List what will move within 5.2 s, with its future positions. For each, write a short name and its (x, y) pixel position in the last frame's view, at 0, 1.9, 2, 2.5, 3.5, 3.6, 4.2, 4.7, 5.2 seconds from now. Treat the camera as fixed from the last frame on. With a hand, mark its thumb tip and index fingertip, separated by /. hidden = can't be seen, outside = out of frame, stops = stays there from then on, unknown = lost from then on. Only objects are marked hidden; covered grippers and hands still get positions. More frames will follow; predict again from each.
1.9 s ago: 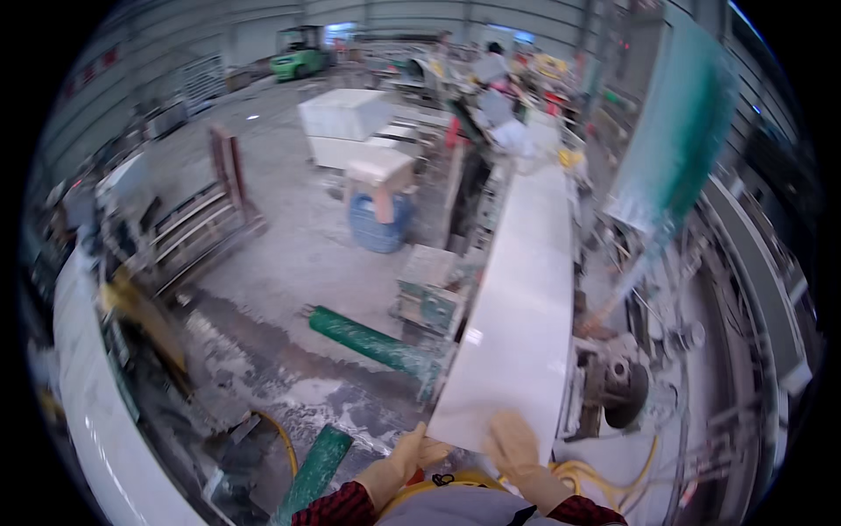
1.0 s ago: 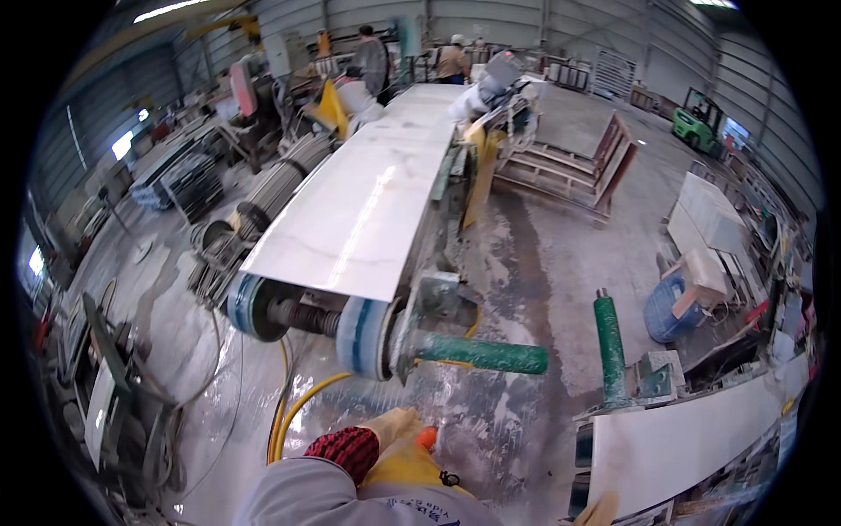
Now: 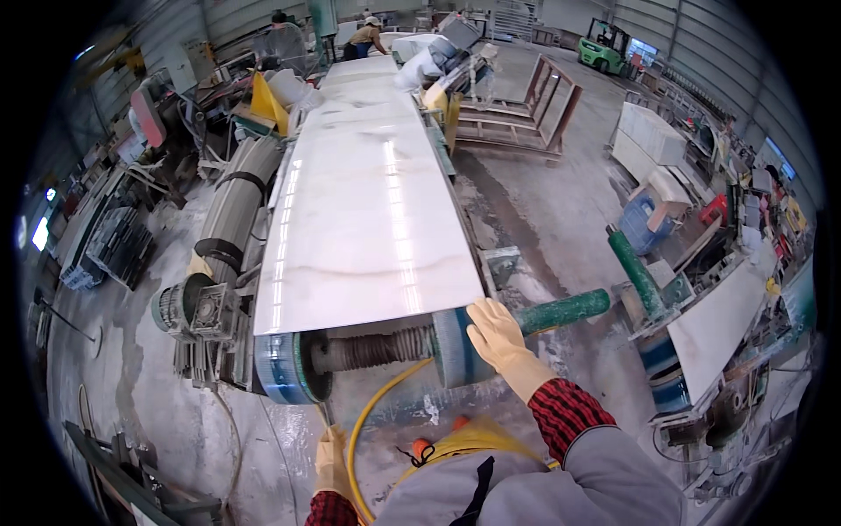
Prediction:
white marble tile with a long brown vein: (368, 274) (363, 283) (362, 283) (365, 288) (365, 290) stops
left hand: (330, 425)/(337, 424) (302, 295)/(300, 278) (303, 296)/(301, 280) (309, 294)/(306, 276) (309, 292)/(307, 279) stops
right hand: (474, 326)/(475, 311) (437, 276)/(441, 260) (439, 276)/(442, 261) (444, 277)/(447, 260) (450, 283)/(451, 264) (450, 283)/(452, 265) (449, 283)/(451, 266) (453, 286)/(453, 270) (455, 288)/(455, 272)

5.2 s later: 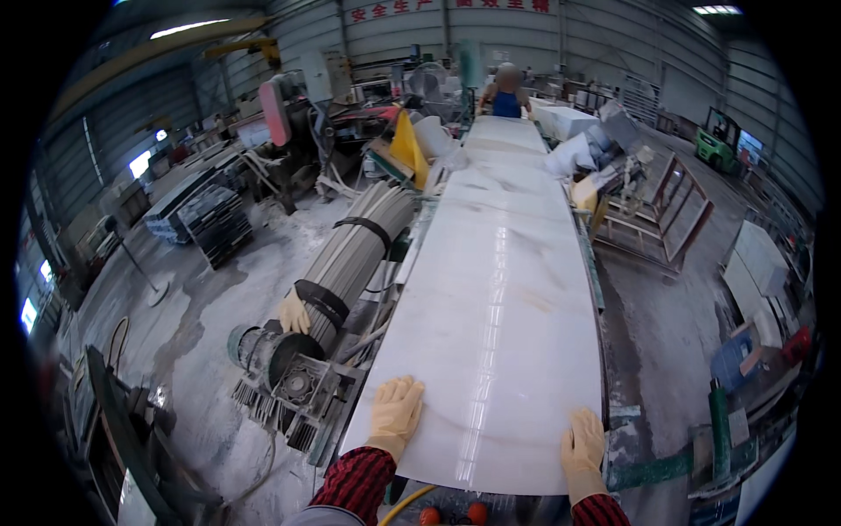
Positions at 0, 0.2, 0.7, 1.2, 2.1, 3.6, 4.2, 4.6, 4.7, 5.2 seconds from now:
white marble tile with a long brown vein: (482, 423) (482, 427) (480, 430) (480, 431) (480, 432) (478, 438) stops
left hand: (419, 400)/(421, 387) (420, 401)/(421, 387) (419, 404)/(421, 390) (419, 404)/(420, 393) (418, 408)/(420, 395) (418, 414)/(419, 403) stops
right hand: (568, 434)/(574, 417) (569, 433)/(575, 418) (569, 436)/(577, 420) (569, 438)/(577, 421) (570, 442)/(576, 425) (572, 447)/(577, 432) (572, 449)/(578, 433) (573, 450)/(578, 436) stops

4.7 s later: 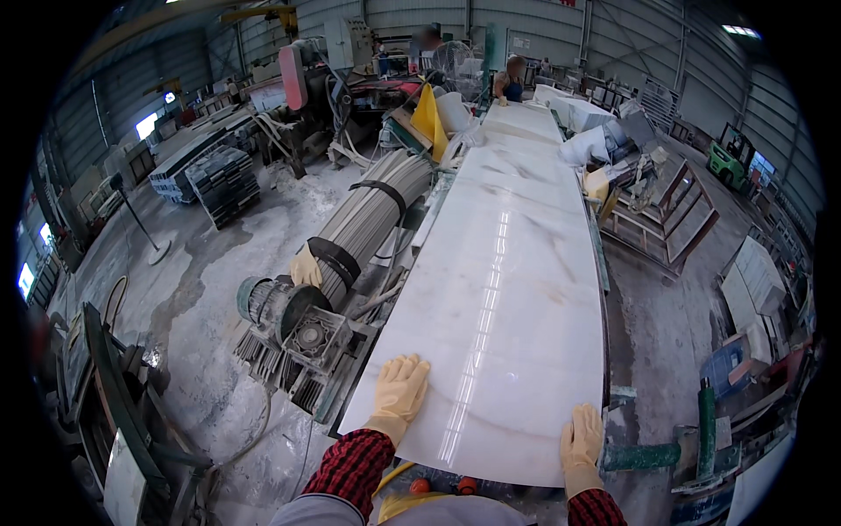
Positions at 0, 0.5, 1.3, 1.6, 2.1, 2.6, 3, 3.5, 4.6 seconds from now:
white marble tile with a long brown vein: (481, 408) (482, 409) (483, 413) (476, 418) (481, 427) (486, 422) (485, 425) (491, 429) (484, 433)
left hand: (423, 380)/(427, 365) (423, 380)/(426, 367) (418, 387)/(420, 368) (409, 386)/(413, 365) (409, 392)/(412, 371) (410, 397)/(414, 379) (411, 400)/(415, 381) (448, 348)/(432, 346) (454, 368)/(433, 362)
right hand: (570, 426)/(576, 412) (570, 432)/(577, 416) (539, 506)/(538, 504) (496, 469)/(484, 463) (486, 468)/(476, 467) (478, 480)/(474, 477) (475, 484)/(473, 481) (470, 480)/(467, 476) (487, 484)/(470, 487)

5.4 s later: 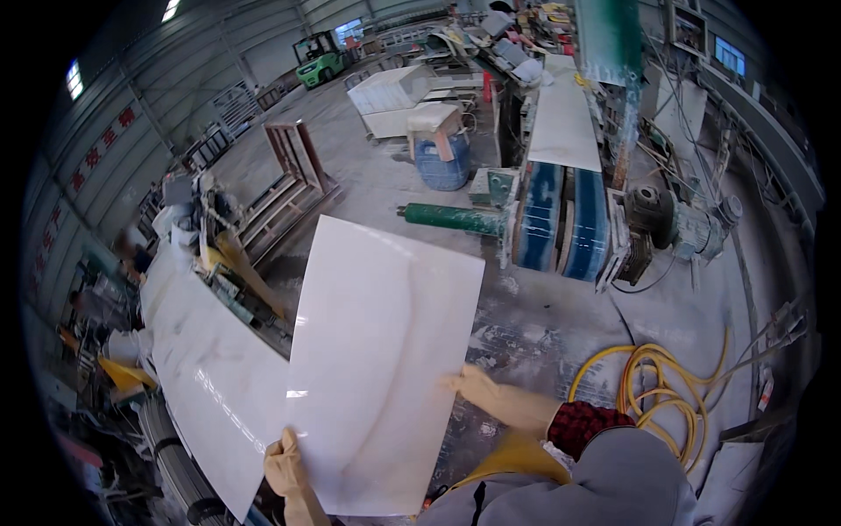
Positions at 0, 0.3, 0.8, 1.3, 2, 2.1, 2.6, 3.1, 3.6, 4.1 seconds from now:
white marble tile with a long brown vein: (378, 366) (496, 273) (557, 277) (553, 226) (559, 200) (559, 200) (562, 199) (560, 206) (550, 210) (539, 198)
left hand: (286, 425)/(295, 448) (401, 331)/(405, 353) (486, 304)/(482, 325) (500, 271)/(504, 291) (508, 239)/(512, 260) (508, 240)/(511, 260) (509, 241)/(513, 258) (526, 241)/(525, 252) (513, 274)/(531, 287) (522, 270)/(538, 276)
right hand: (437, 378)/(432, 373) (529, 265)/(525, 265) (586, 287)/(585, 278) (591, 301)/(588, 300) (592, 276)/(587, 283) (591, 274)/(588, 283) (594, 266)/(590, 274) (601, 267)/(603, 263) (621, 251)/(625, 246) (542, 269)/(541, 249)

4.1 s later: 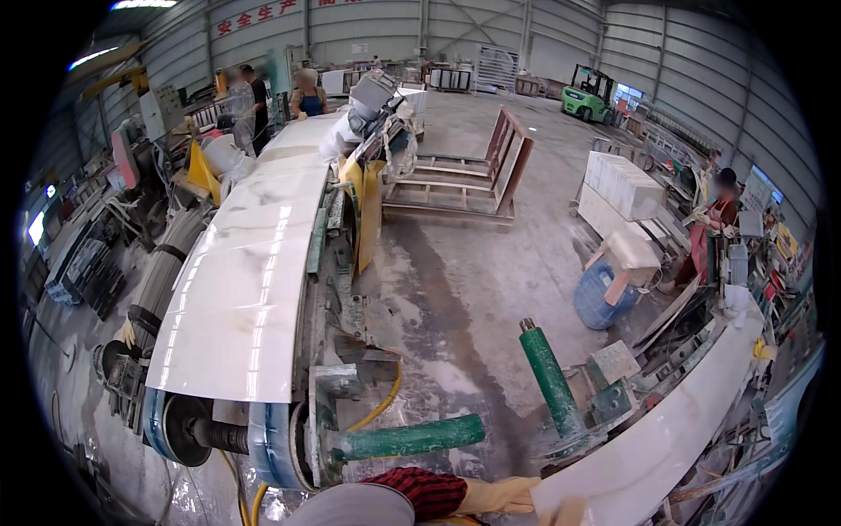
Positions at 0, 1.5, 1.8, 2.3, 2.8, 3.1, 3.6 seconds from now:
left hand: (539, 480)/(543, 493) (318, 468)/(332, 467) (289, 456)/(304, 454) (183, 387)/(188, 381) (191, 373)/(182, 352) (187, 368)/(180, 349) (185, 368)/(181, 351)
right hand: (548, 502)/(568, 488) outside (422, 511)/(408, 508) (291, 410)/(298, 397) (298, 387)/(312, 363) (299, 370)/(314, 349) (306, 366)/(321, 347)

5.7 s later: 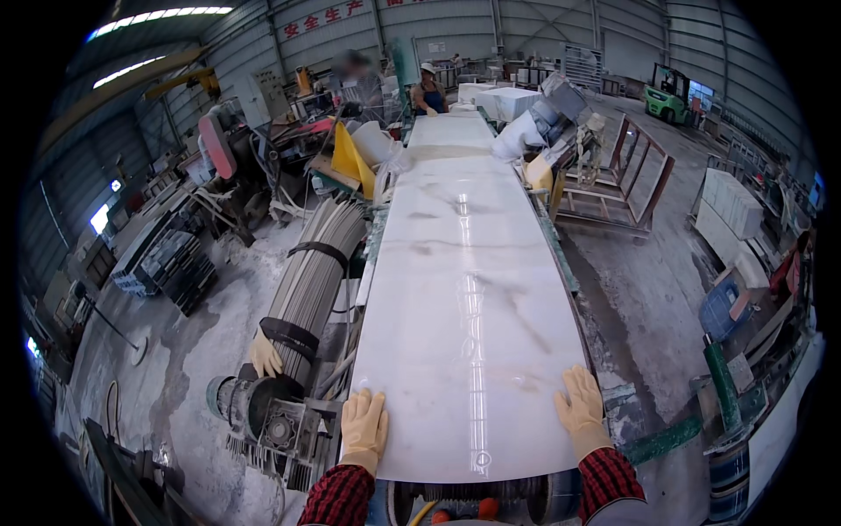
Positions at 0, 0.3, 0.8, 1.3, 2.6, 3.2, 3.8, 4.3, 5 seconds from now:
left hand: (386, 413)/(381, 396) (386, 415)/(382, 398) (386, 417)/(382, 400) (390, 409)/(388, 391) (388, 397)/(386, 381) (393, 396)/(388, 380) (387, 455)/(380, 436) (386, 437)/(379, 418) (373, 470)/(362, 454)
right hand: (557, 396)/(567, 373) (559, 397)/(568, 374) (561, 398)/(569, 376) (564, 399)/(571, 379) (568, 407)/(575, 386) (584, 459)/(591, 441) (589, 460)/(594, 442) (588, 456)/(595, 437) (577, 465)/(585, 448)

